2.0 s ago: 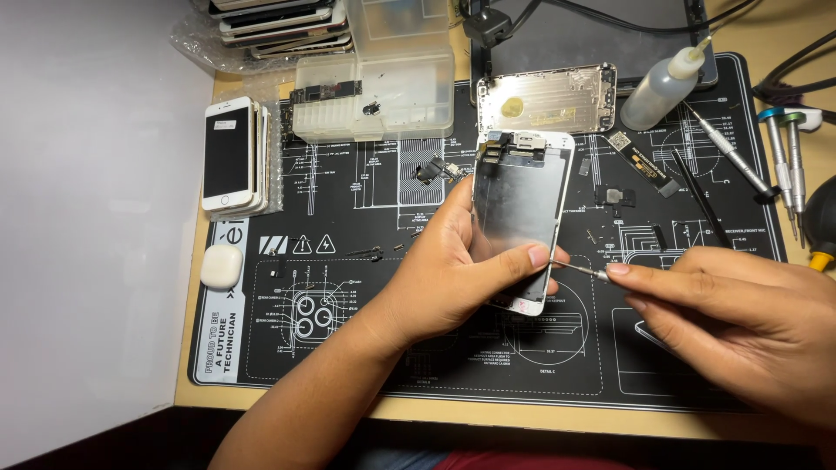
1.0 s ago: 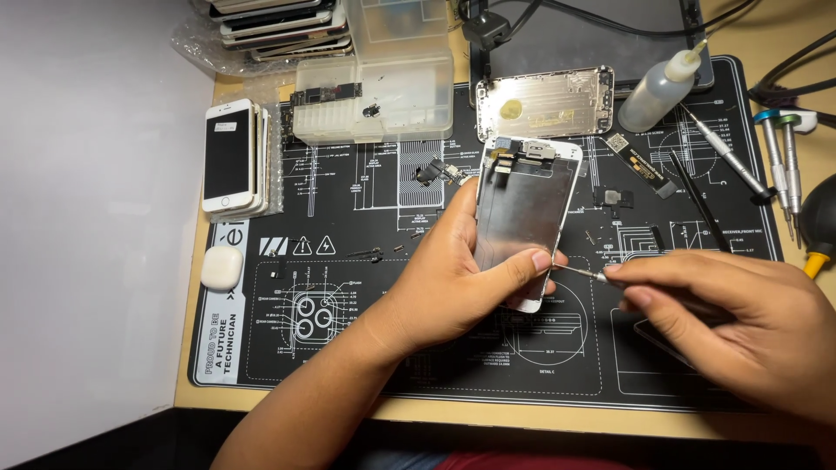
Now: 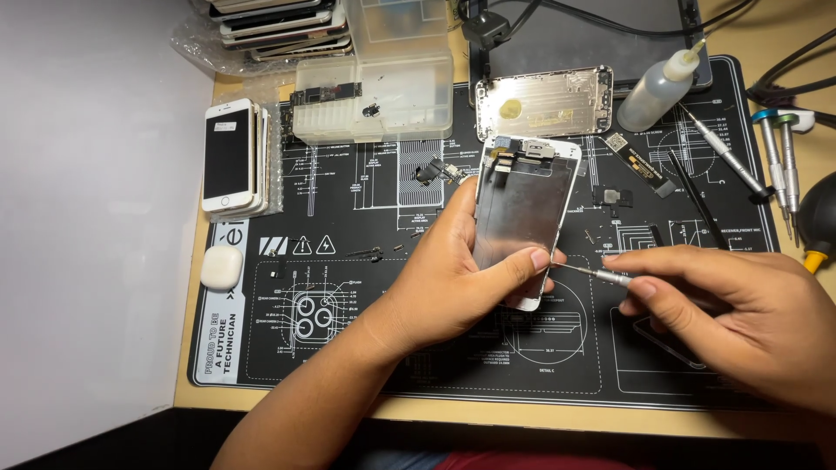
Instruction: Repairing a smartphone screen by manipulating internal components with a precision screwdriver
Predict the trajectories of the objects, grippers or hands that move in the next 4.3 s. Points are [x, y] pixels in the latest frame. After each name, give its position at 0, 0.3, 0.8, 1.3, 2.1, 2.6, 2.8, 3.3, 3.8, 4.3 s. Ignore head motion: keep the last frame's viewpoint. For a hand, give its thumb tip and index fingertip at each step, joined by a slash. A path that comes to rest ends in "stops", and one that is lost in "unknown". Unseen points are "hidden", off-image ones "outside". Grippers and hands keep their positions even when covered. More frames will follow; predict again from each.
white-framed smartphone screen assembly: [522, 221] [524, 220] [495, 195] [493, 196] [500, 202] [504, 244] [509, 251] stops
silver precision screwdriver with red cap: [630, 282] [647, 290] [677, 272] [690, 295] [681, 285] [672, 276] [654, 284] [638, 288] [629, 286] [647, 291]
left hand: [542, 252]/[526, 199] [545, 250]/[526, 196] [526, 228]/[480, 206] [526, 225]/[494, 193] [529, 234]/[501, 188] [540, 253]/[530, 206] [542, 261]/[532, 210] stops
right hand: [641, 290]/[613, 267] [631, 300]/[613, 273] [677, 275]/[632, 257] [702, 291]/[645, 272] [693, 316]/[635, 267] [680, 292]/[658, 257] [663, 294]/[643, 260] [642, 303]/[622, 264] [636, 299]/[615, 264] [626, 300]/[617, 278]

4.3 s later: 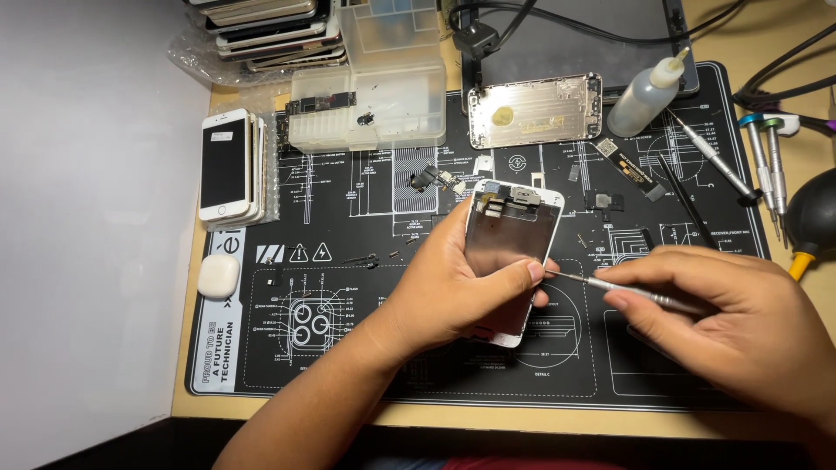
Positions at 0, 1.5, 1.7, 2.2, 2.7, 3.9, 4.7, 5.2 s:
white-framed smartphone screen assembly: [507, 260] [506, 258] [505, 259] [493, 249] [478, 238] [483, 238] [505, 285] [510, 320]
silver precision screwdriver with red cap: [637, 294] [630, 289] [639, 289] [658, 280] [694, 290] hidden [713, 281] [734, 239]
left hand: [539, 262]/[526, 220] [535, 263]/[526, 216] [536, 263]/[528, 217] [525, 248]/[508, 206] [510, 236]/[494, 200] [515, 236]/[496, 202] [530, 255]/[537, 208] [545, 274]/[548, 249]
right hand: [618, 302]/[608, 281] [629, 290]/[608, 293] [622, 305]/[611, 279] [643, 283]/[619, 261] [709, 293]/[663, 279] [701, 339]/[629, 278] [708, 293]/[701, 270] [737, 277]/[722, 228]

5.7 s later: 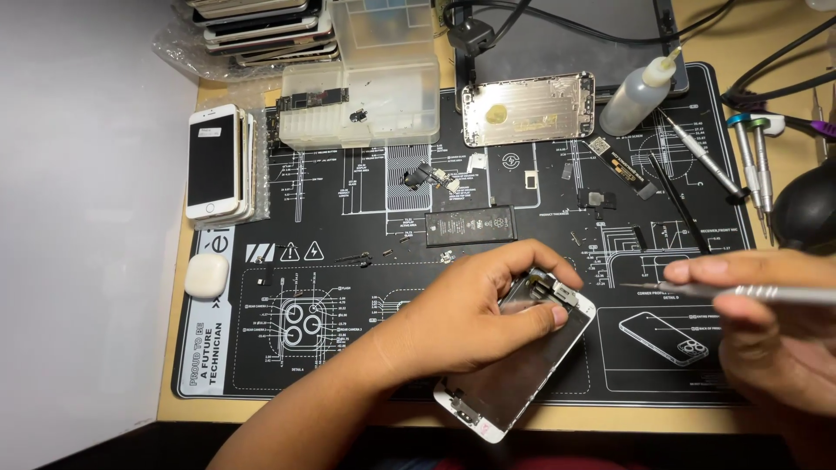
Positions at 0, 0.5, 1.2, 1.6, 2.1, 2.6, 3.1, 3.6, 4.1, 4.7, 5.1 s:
white-framed smartphone screen assembly: [519, 355] [521, 363] [519, 364] [519, 367] [518, 365] [519, 363] [518, 361] [518, 362] [510, 343] [501, 329] [500, 328]
silver precision screwdriver with red cap: [745, 292] [723, 330] [690, 339] [667, 351] [677, 364] [693, 334] [688, 327] [708, 327] [772, 276] [710, 262] [705, 265]
left hand: [561, 314]/[572, 287] [568, 316]/[578, 301] [567, 316]/[576, 304] [566, 323]/[578, 311] [567, 319]/[577, 307] [568, 318]/[581, 303] [566, 313]/[579, 299] [565, 313]/[578, 299] [553, 295]/[563, 281] [542, 279]/[550, 265] [540, 279]/[548, 265]
right hand: [734, 314]/[701, 264] [680, 333]/[663, 307] [665, 341]/[644, 301] [627, 361]/[611, 309] [634, 371]/[631, 317] [670, 353]/[640, 298] [648, 339]/[638, 293] [668, 336]/[809, 346] [732, 268]/[755, 248] [664, 262]/[703, 252] [663, 263]/[692, 255]

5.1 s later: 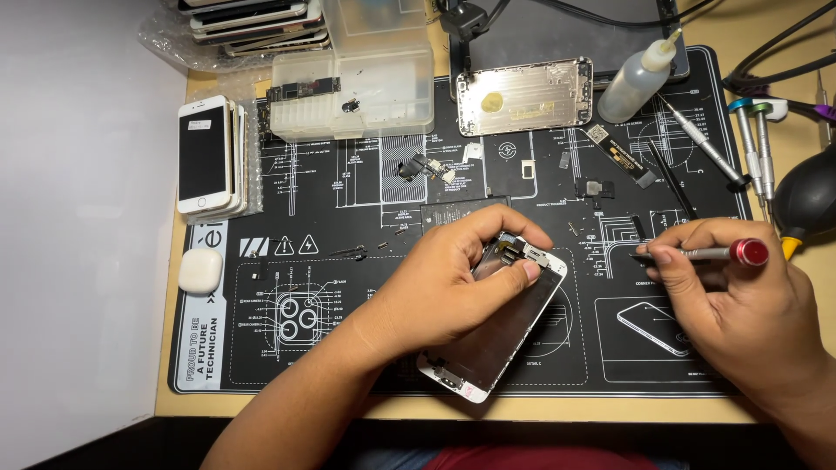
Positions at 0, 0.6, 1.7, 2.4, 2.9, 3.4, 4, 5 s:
white-framed smartphone screen assembly: [495, 320] [493, 318] [502, 332] [505, 342] stops
silver precision screwdriver with red cap: [703, 253] [689, 286] [722, 302] [655, 286] [652, 283] [660, 285] [609, 308] [644, 327]
left hand: [535, 269]/[544, 255] [535, 267]/[540, 253] [548, 289]/[555, 274] [554, 298]/[560, 283] [551, 299]/[557, 282] [554, 300]/[559, 281] [545, 297]/[552, 283] [553, 300]/[560, 285]
right hand: [661, 252]/[690, 243] [650, 273]/[641, 263] [652, 312]/[627, 290] [594, 298]/[722, 292] [592, 296]/[718, 281] [599, 295]/[724, 285] [573, 304]/[610, 311] [619, 336]/[614, 302]

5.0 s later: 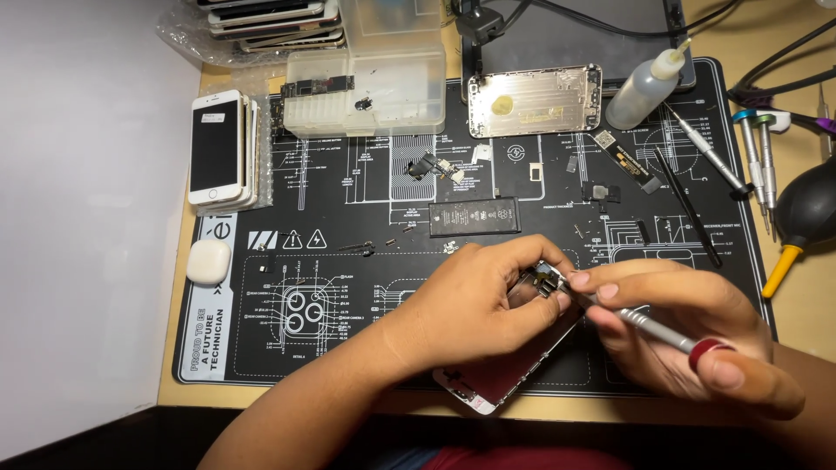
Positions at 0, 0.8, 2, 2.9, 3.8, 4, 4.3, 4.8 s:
white-framed smartphone screen assembly: [515, 341] [515, 342] [514, 337] [505, 322] [504, 319] [504, 318] [505, 319] [511, 315]
silver precision screwdriver with red cap: [653, 328] [660, 300] [715, 299] [726, 292] [692, 337] [701, 333] [715, 327] [738, 293]
left hand: [563, 299]/[569, 285] [565, 299]/[573, 280] [560, 295]/[570, 279] [548, 277]/[558, 262] [549, 275]/[558, 260] [547, 275]/[556, 260] [547, 276]/[555, 261] [548, 265]/[549, 249]
right hand: [628, 336]/[623, 302] [602, 302]/[723, 276] [659, 296]/[693, 287] [676, 287]/[685, 291] [651, 312]/[650, 290] [663, 310]/[657, 294] [671, 308]/[670, 291] [686, 290]/[696, 325]

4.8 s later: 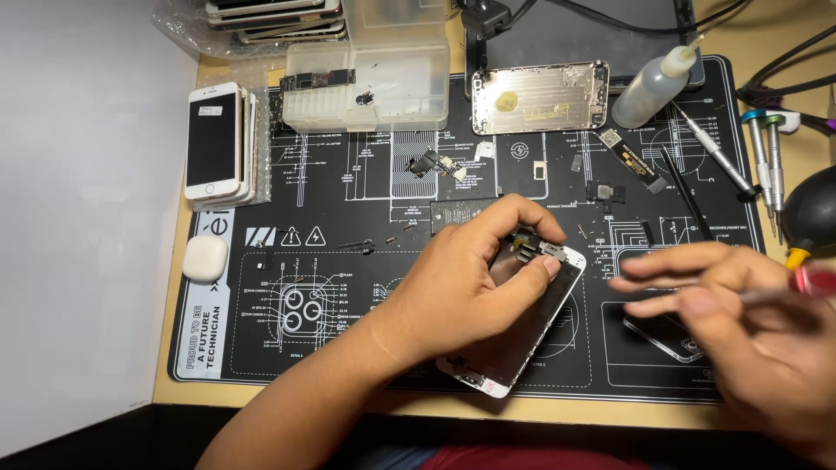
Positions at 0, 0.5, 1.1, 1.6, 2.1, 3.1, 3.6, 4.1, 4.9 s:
white-framed smartphone screen assembly: [513, 315] [519, 315] [527, 315] [532, 319] [536, 321] [531, 326] [527, 335] [527, 359] [521, 362]
silver precision screwdriver with red cap: [745, 295] [692, 258] [709, 263] [716, 270] [727, 274] [705, 261] [702, 259] [718, 312] [712, 283]
left hand: [552, 265]/[553, 248] [551, 260]/[561, 247] [557, 271]/[570, 248] [551, 274]/[563, 254] [549, 277]/[565, 262] [555, 250]/[562, 247] [551, 246]/[565, 248] [563, 259]/[571, 275] [566, 268]/[568, 294]
right hand: [692, 291]/[701, 327] [585, 278]/[656, 300] [594, 291]/[668, 305] [601, 296]/[677, 312] [609, 304]/[687, 314] [603, 299]/[672, 308] [679, 256]/[664, 297] [800, 339]/[712, 305] [709, 275]/[653, 281]

